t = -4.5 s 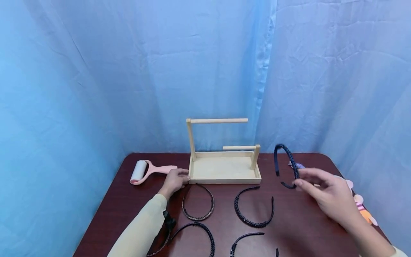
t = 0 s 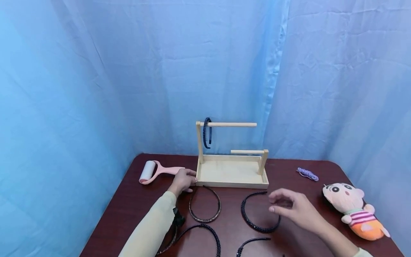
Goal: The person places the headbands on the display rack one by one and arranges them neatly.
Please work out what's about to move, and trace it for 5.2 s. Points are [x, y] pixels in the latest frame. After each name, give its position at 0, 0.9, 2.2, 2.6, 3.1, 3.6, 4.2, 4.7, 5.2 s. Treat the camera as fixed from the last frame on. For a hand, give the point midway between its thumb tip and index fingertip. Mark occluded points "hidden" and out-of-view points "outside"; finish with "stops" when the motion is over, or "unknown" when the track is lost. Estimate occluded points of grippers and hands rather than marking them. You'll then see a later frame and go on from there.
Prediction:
black toothed headband: [259, 214] [259, 214] [263, 215] [264, 215] [264, 208] [273, 200] [276, 184] [279, 156] [272, 130]
right hand: [271, 202] [268, 223] [271, 232] [269, 229] [271, 219] [279, 203] [286, 189] [289, 164] [277, 136]

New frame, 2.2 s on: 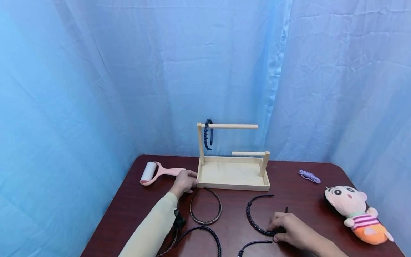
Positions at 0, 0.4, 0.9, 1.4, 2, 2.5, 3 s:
black toothed headband: [264, 217] [266, 217] [265, 210] [274, 202] [277, 187] [281, 158] [273, 132]
right hand: [272, 234] [271, 232] [273, 221] [281, 205] [287, 191] [291, 166] [279, 138]

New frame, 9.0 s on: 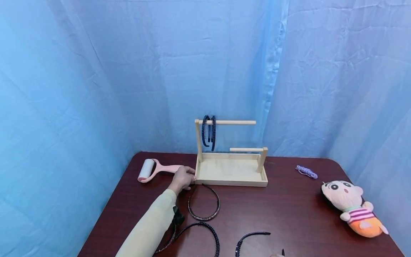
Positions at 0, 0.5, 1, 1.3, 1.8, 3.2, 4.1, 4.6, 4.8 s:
black studded headband: hidden hidden [250, 235] [255, 217] [267, 176] [247, 127] [222, 132] stops

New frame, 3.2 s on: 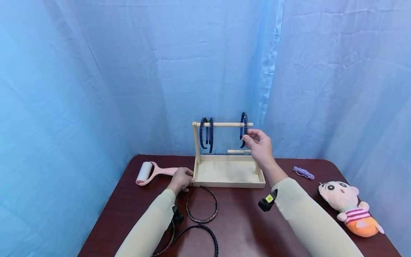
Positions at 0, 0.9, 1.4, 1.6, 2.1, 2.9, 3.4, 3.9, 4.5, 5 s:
black studded headband: [244, 129] [220, 134] stops
right hand: [248, 134] [224, 137] [223, 136] [224, 135] [229, 136] [261, 170] [270, 173] [266, 174] stops

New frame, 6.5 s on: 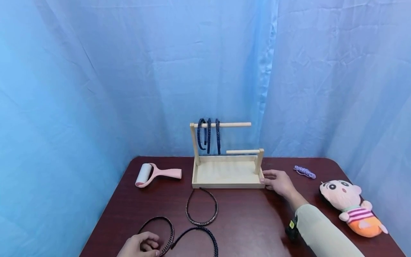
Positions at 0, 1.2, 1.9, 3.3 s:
pink beaded headband: [158, 235] [157, 235] [154, 234] [195, 195]
left hand: [163, 245] [167, 253] [164, 249] [194, 204]

